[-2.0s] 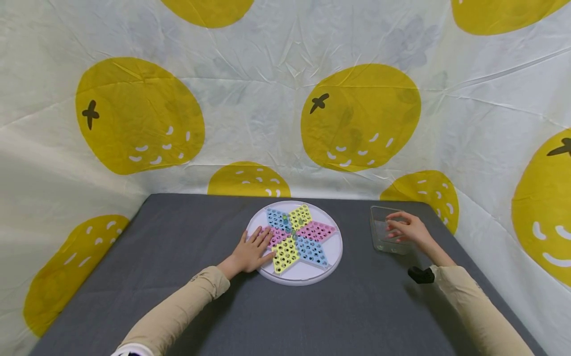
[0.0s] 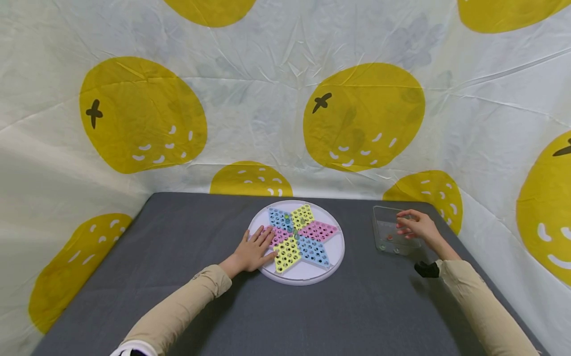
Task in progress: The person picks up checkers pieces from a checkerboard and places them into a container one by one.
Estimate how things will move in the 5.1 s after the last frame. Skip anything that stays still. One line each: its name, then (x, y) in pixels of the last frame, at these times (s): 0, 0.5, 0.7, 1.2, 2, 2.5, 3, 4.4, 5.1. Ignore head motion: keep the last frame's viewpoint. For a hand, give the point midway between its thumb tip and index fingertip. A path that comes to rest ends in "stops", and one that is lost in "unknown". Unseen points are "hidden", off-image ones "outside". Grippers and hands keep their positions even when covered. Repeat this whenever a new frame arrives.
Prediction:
right hand: (405, 218) (402, 220) (400, 220) (394, 220) (379, 222) (367, 224) (351, 228) (321, 234) (313, 230)

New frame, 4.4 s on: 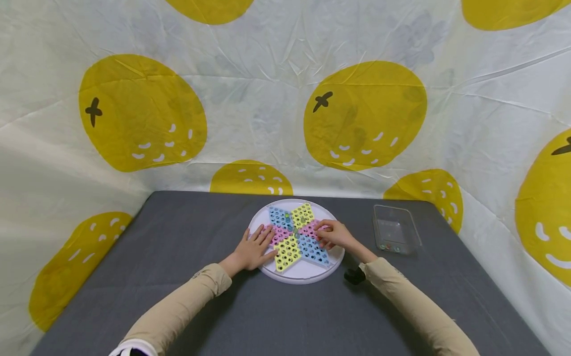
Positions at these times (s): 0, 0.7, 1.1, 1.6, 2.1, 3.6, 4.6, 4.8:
small glass marble: (303, 220) (303, 220) (303, 220) (303, 220) (303, 220) (309, 225) (324, 226) (327, 226)
right hand: (321, 234) (313, 229) (310, 222) (309, 220) (309, 223) (314, 228) (328, 230) (332, 231)

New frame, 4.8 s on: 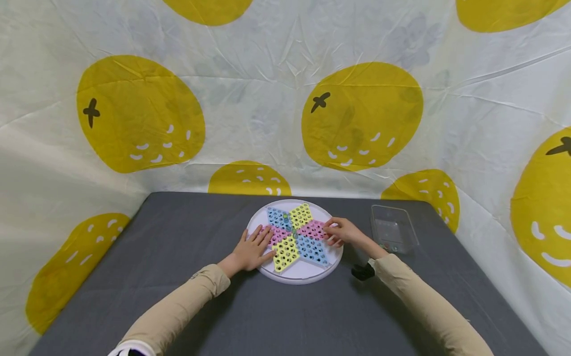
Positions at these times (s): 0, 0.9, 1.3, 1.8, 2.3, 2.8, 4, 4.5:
small glass marble: (325, 226) (344, 228) (358, 225) (372, 224) (385, 221) (393, 220) hidden hidden
right hand: (330, 231) (351, 230) (364, 226) (379, 226) (392, 223) (401, 221) (400, 223) (388, 222)

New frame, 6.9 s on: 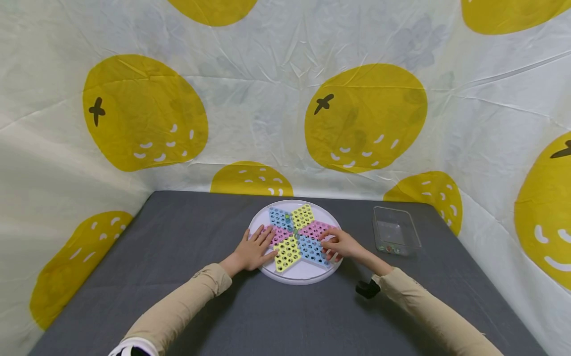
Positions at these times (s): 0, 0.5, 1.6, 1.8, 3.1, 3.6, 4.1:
small glass marble: (296, 232) (296, 232) (296, 232) (296, 232) (299, 234) (303, 233) (312, 235)
right hand: (326, 244) (315, 244) (304, 237) (303, 238) (304, 238) (310, 239) (318, 240)

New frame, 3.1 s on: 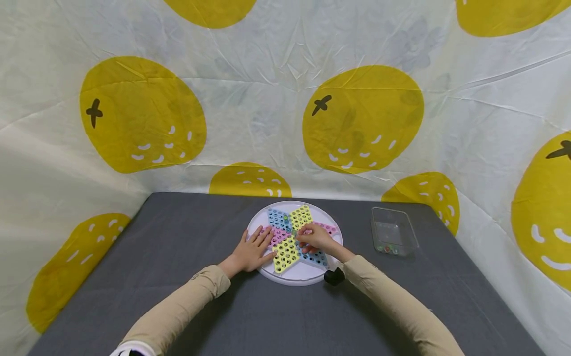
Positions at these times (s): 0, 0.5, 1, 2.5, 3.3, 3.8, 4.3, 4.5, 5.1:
small glass marble: (297, 234) (301, 234) (311, 236) (344, 236) (365, 235) (374, 233) (384, 228) (388, 227) (392, 224)
right hand: (302, 239) (308, 239) (316, 240) (352, 239) (373, 235) (383, 233) (392, 229) (396, 228) (399, 224)

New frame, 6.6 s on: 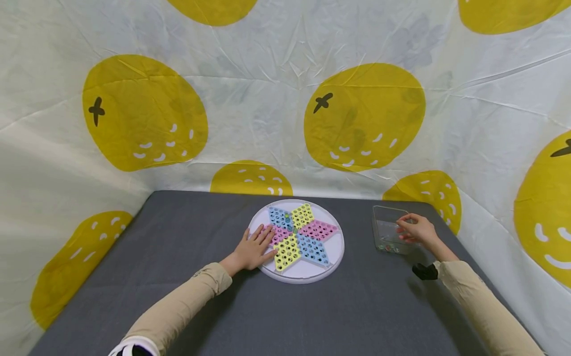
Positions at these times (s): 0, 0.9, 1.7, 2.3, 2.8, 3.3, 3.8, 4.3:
right hand: (404, 222) (390, 223) (368, 224) (349, 224) (333, 226) (318, 227) (307, 230) (301, 231)

